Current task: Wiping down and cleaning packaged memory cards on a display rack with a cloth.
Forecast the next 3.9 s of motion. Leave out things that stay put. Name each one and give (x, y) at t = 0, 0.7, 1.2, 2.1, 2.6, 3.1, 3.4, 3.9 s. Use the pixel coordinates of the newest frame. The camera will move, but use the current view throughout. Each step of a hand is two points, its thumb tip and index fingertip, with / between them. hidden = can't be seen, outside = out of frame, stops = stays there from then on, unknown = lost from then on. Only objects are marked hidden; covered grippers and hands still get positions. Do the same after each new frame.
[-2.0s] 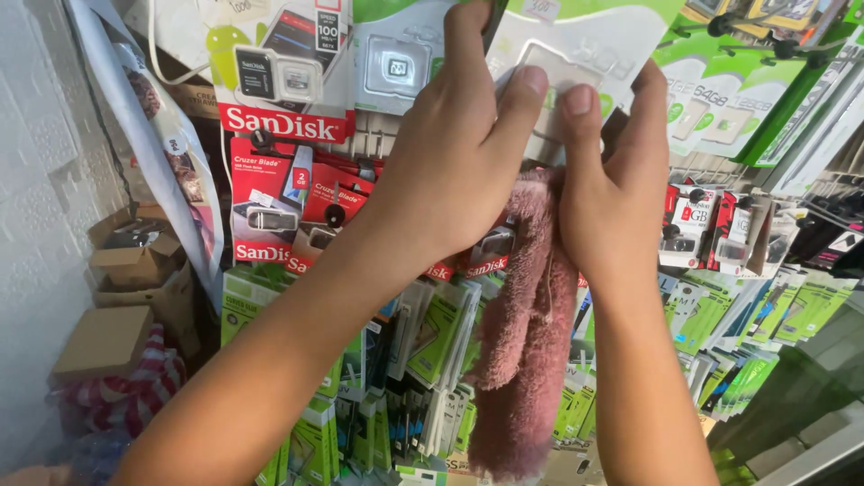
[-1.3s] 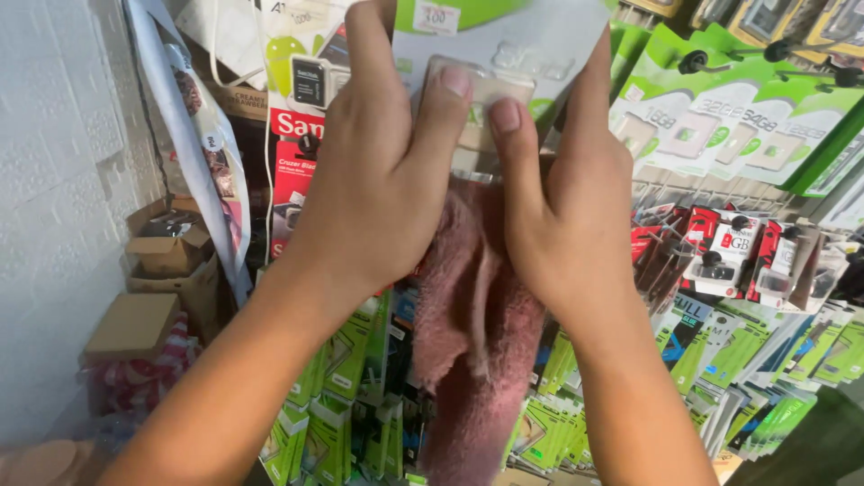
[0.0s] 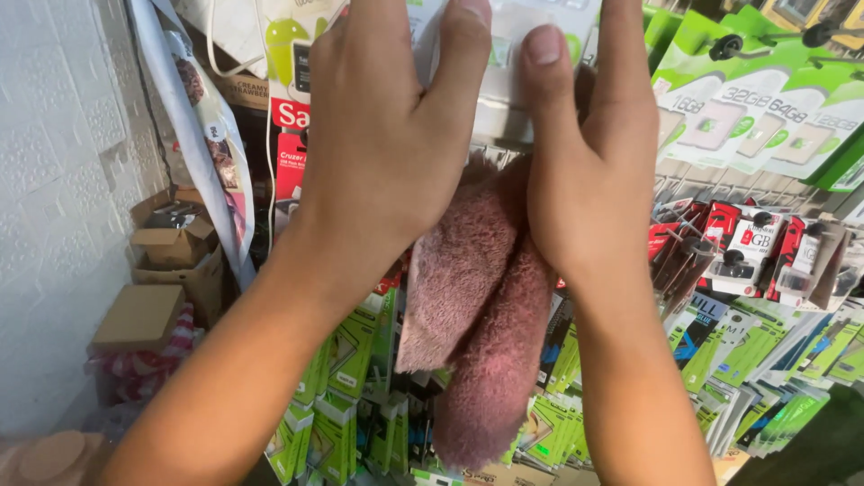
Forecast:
pink fluffy cloth: (479, 304) (481, 294) (489, 288) (469, 311) (509, 313) (528, 299) (532, 296) (614, 372)
stack of green-and-white memory card packs: (510, 47) (510, 24) outside (474, 16) (491, 38) stops
green-and-white 8GB memory card pack: hidden hidden hidden hidden (575, 58) (575, 58) (592, 68) (672, 77)
left hand: (469, 13)/outside (468, 8)/outside outside (478, 120)/outside (448, 99)/outside (502, 134)/(516, 66) (500, 150)/(497, 62) (519, 155)/(521, 92)
right hand: (541, 51)/outside (556, 50)/outside outside (508, 47)/(530, 3) (576, 120)/(557, 124) (582, 137)/(581, 125) (591, 129)/(591, 132) (726, 170)/(725, 151)

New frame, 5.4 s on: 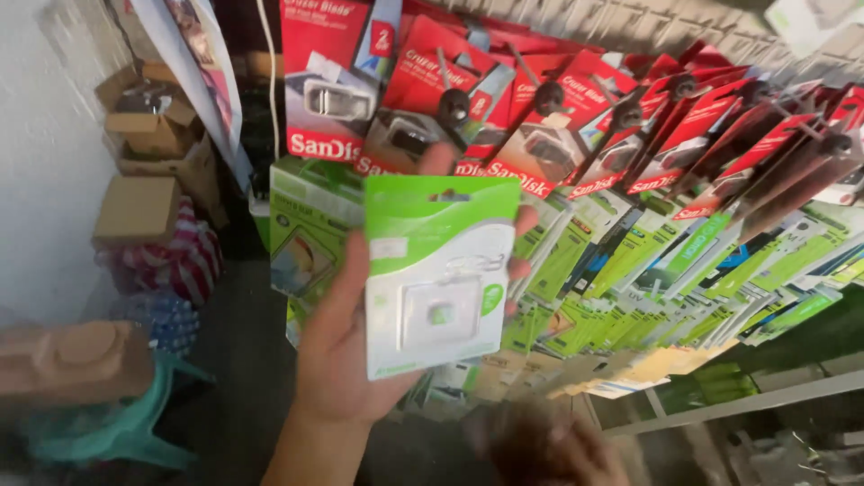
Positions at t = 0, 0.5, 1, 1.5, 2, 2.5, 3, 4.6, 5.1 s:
pink fluffy cloth: (520, 439) (550, 318) (448, 358) (443, 340) (498, 331) (513, 332) (468, 343) (606, 308) (557, 280)
green-and-white 8GB memory card pack: (439, 277) (445, 307) (437, 299) (477, 272) (591, 243) (662, 206) (557, 214) (583, 257) (650, 221)
left hand: (385, 238)/(457, 155) (392, 282)/(485, 223) (377, 316)/(469, 290) (410, 275)/(520, 232) (504, 260)/(583, 232) (567, 258)/(656, 188) (458, 206)/(575, 169) (519, 270)/(555, 233) (598, 244)/(569, 137)
right hand: (574, 435)/(566, 414) (492, 373)/(521, 350) (416, 400)/(462, 331) (427, 380)/(463, 289) (484, 356)/(524, 275) (527, 325)/(538, 279) (482, 339)/(478, 306) (626, 245)/(674, 194) unknown

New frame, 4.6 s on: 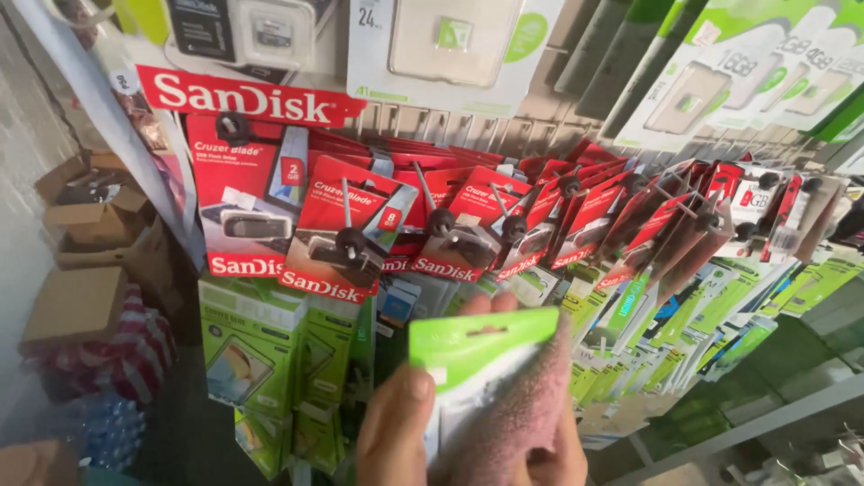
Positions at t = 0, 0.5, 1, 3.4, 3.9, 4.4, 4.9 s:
pink fluffy cloth: (520, 412) (487, 368) (468, 343) (397, 405) (479, 430) (541, 449) (573, 441)
green-and-white 8GB memory card pack: (479, 378) (513, 367) hidden hidden hidden (531, 342) (494, 407)
left hand: (430, 385)/(468, 335) (490, 366)/(454, 262) (359, 427)/(446, 336) unknown

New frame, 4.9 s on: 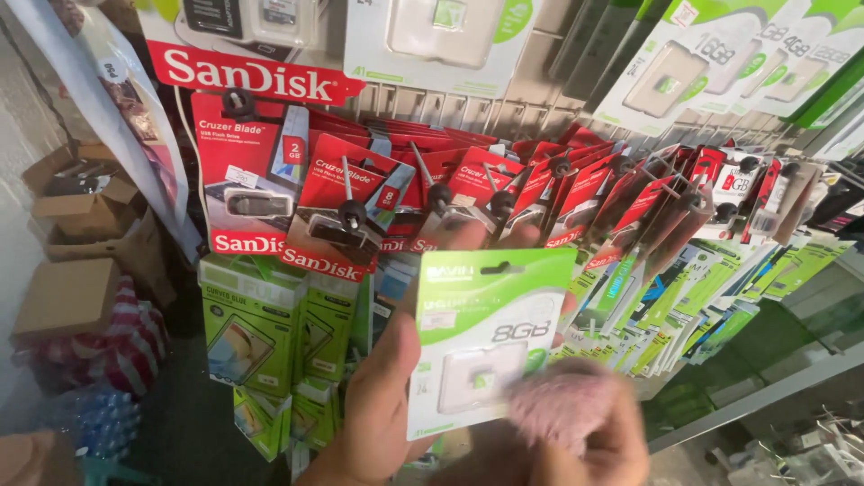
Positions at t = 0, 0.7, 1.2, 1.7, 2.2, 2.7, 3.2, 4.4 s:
pink fluffy cloth: (560, 405) (498, 410) (515, 407) (556, 349) (649, 280) (619, 221) (599, 274) (706, 305)
green-and-white 8GB memory card pack: (486, 340) (470, 322) (467, 298) (657, 162) outside outside outside outside
green-and-white 8GB memory card pack: hidden hidden hidden hidden hidden hidden outside (567, 337)
left hand: (419, 317)/(482, 223) (401, 316)/(460, 241) (399, 275)/(461, 189) (544, 260)/(538, 253) (658, 75)/(632, 120) (540, 65)/(512, 19) (387, 64)/(329, 33) (496, 292)/(600, 213)
right hand: (548, 404)/(567, 375) (473, 400)/(548, 345) (531, 405)/(518, 401) (652, 281)/(613, 285) (747, 117)/(679, 149) (666, 49)/(639, 83) (576, 41)/(579, 84) (690, 303)/(808, 283)

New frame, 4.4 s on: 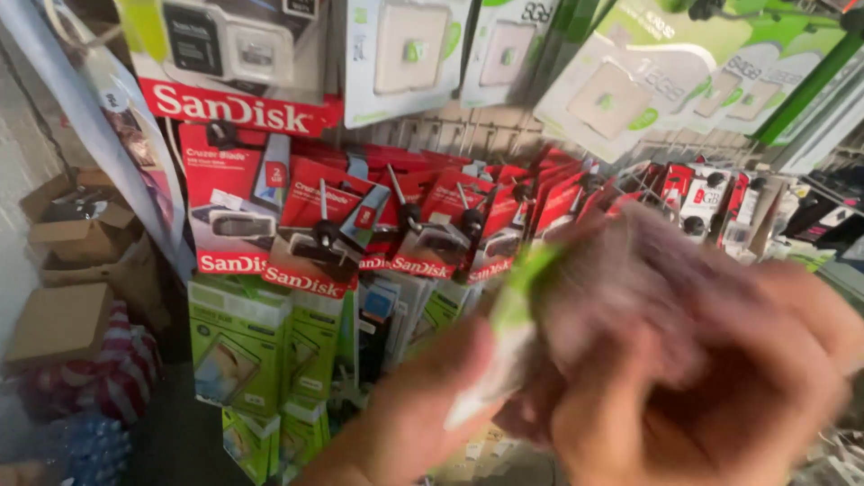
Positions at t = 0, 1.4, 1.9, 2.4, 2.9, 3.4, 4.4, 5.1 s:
pink fluffy cloth: (614, 304) (458, 363) (542, 316) (492, 307) (469, 311) (519, 334) (448, 373) (387, 421)
green-and-white 8GB memory card pack: (506, 337) (405, 272) (471, 339) (472, 344) (497, 318) (496, 317) (464, 320) (420, 338)
left hand: (437, 298)/(538, 229) (354, 262)/(397, 165) (405, 317)/(490, 280) (401, 319)/(456, 306) (425, 312)/(507, 282) (489, 345)/(524, 242) (376, 372)/(490, 240) (292, 329)/(353, 325)
right hand: (604, 303)/(687, 280) (465, 377)/(471, 355) (568, 296)/(580, 278) (515, 313)/(513, 296) (475, 329)/(477, 311) (493, 382)/(515, 289) (475, 354)/(481, 346) (391, 428)/(414, 422)

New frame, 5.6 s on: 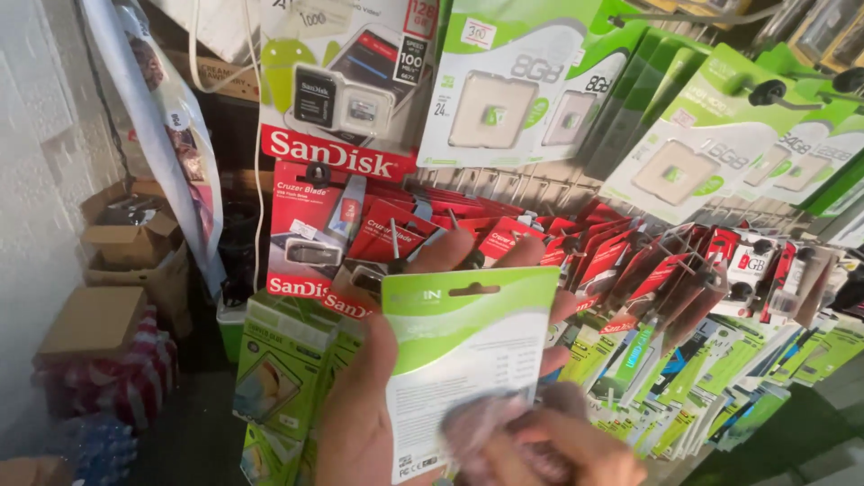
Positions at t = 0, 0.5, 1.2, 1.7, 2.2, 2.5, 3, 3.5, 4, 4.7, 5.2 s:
pink fluffy cloth: (493, 429) (547, 368) (562, 367) (538, 349) (532, 445) (543, 426) outside outside outside (695, 376) (656, 364)
green-and-white 8GB memory card pack: (466, 367) (495, 394) (501, 380) (552, 375) (576, 388) (620, 405) (651, 442) (683, 435) (684, 354) (763, 92) (647, 71)
left hand: (381, 326)/(469, 250) (445, 360)/(528, 286) (434, 341)/(491, 296) (501, 350)/(559, 289) (516, 335)/(584, 288) (576, 378)/(635, 348) (567, 379)/(632, 338) (705, 482)/(669, 348) (668, 473)/(650, 430) (697, 188)/(663, 200) (605, 169)/(573, 152)
right hand: (490, 446)/(502, 448) (543, 385)/(545, 389) (565, 378)/(570, 376) (540, 372)/(562, 387) (549, 454)/(557, 466) (560, 430)/(581, 423) outside outside/(646, 481) (696, 427)/(674, 431) (763, 169)/(712, 219) (668, 138)/(676, 209)

